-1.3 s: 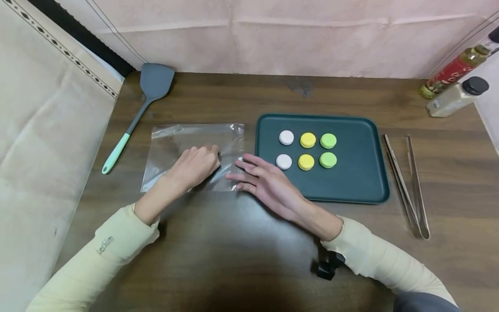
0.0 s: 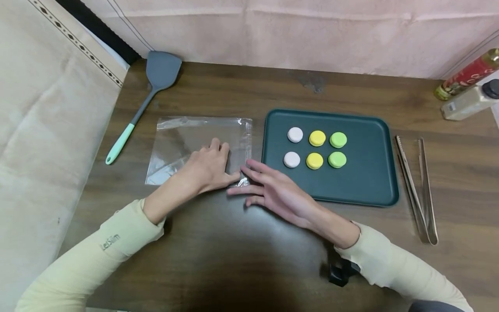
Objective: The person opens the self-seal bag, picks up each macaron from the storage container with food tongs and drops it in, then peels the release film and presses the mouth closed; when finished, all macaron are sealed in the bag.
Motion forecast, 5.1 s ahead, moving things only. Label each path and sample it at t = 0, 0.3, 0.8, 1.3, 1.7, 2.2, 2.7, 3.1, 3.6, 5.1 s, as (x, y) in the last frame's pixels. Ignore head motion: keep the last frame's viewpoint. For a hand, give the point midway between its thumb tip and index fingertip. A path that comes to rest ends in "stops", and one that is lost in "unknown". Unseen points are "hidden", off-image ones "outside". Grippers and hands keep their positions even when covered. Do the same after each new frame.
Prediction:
left hand: (230, 162) (229, 164) (220, 159) (214, 160) (219, 166) (222, 171) (222, 166) (215, 157) (215, 157) (228, 182)
right hand: (247, 165) (248, 170) (245, 165) (226, 164) (230, 156) (226, 172) (230, 154) (237, 145) (242, 149) (226, 163)

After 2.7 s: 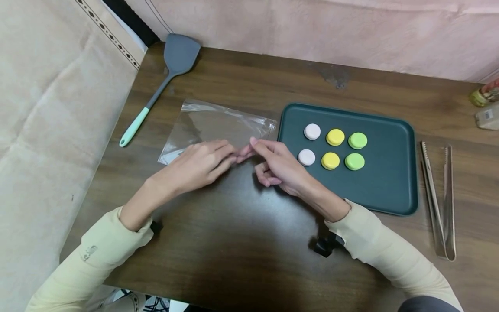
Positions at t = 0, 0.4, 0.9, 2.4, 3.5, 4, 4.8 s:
clear plastic self-seal bag: (217, 135) (217, 133) (217, 133) (221, 140) (227, 138) stops
left hand: (234, 159) (227, 149) (227, 149) (240, 176) (210, 151) (205, 149) (207, 148)
right hand: (244, 148) (251, 139) (256, 143) (238, 156) (229, 147) (243, 164) (424, 174)

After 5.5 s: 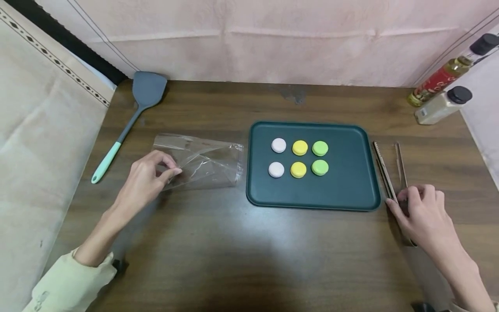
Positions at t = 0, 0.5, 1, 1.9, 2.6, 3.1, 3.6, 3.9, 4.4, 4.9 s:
metal food tongs: (396, 191) (415, 169) (414, 159) (352, 162) (285, 167) (248, 167) (229, 166) (224, 166) (225, 170) (209, 168)
green macaron: (320, 148) (320, 148) (320, 148) (320, 148) (249, 160) (216, 166) (196, 163) (191, 164) (193, 170) (178, 167)
right hand: (395, 200) (419, 195) (414, 165) (353, 165) (292, 171) (253, 169) (234, 167) (229, 165) (230, 167) (212, 168)

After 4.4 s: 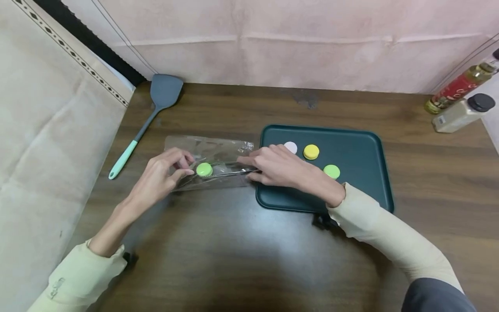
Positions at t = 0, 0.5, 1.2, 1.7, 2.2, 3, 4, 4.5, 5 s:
metal food tongs: (235, 170) (220, 168) (213, 166) (211, 166) (213, 167) (247, 170) (374, 188) stops
green macaron: (204, 170) (190, 166) (181, 168) (180, 167) hidden hidden hidden (184, 172) (184, 172)
left hand: (189, 173) (190, 174) (197, 171) (203, 164) (203, 163) (201, 159) (197, 151) stops
right hand: (240, 168) (223, 168) (213, 167) (210, 166) (209, 168) (253, 172) (374, 195) (376, 198) (376, 191)

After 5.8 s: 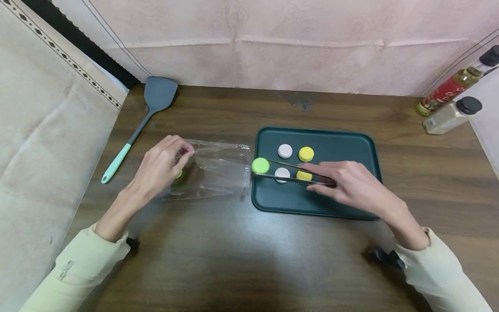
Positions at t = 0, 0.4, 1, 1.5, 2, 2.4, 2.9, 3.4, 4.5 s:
metal food tongs: (296, 172) (259, 167) (231, 163) (216, 162) (211, 160) (209, 160) (221, 162) (272, 172) (339, 192)
green macaron: (260, 166) (226, 163) (199, 159) (185, 157) (181, 156) stops
right hand: (303, 179) (266, 170) (234, 165) (219, 162) (213, 161) (209, 160) (222, 162) (279, 178) (345, 200)

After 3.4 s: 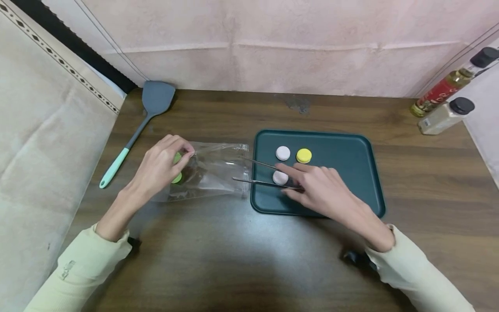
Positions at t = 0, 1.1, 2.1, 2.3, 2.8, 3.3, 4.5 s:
metal food tongs: (271, 174) (337, 192) (321, 188) (308, 184) (267, 176) (231, 175) (242, 172)
yellow macaron: (303, 176) (303, 176) (282, 177) (269, 174) (233, 173) (200, 173) (188, 173)
right hand: (278, 180) (343, 201) (327, 195) (313, 191) (275, 183) (241, 175) (251, 175)

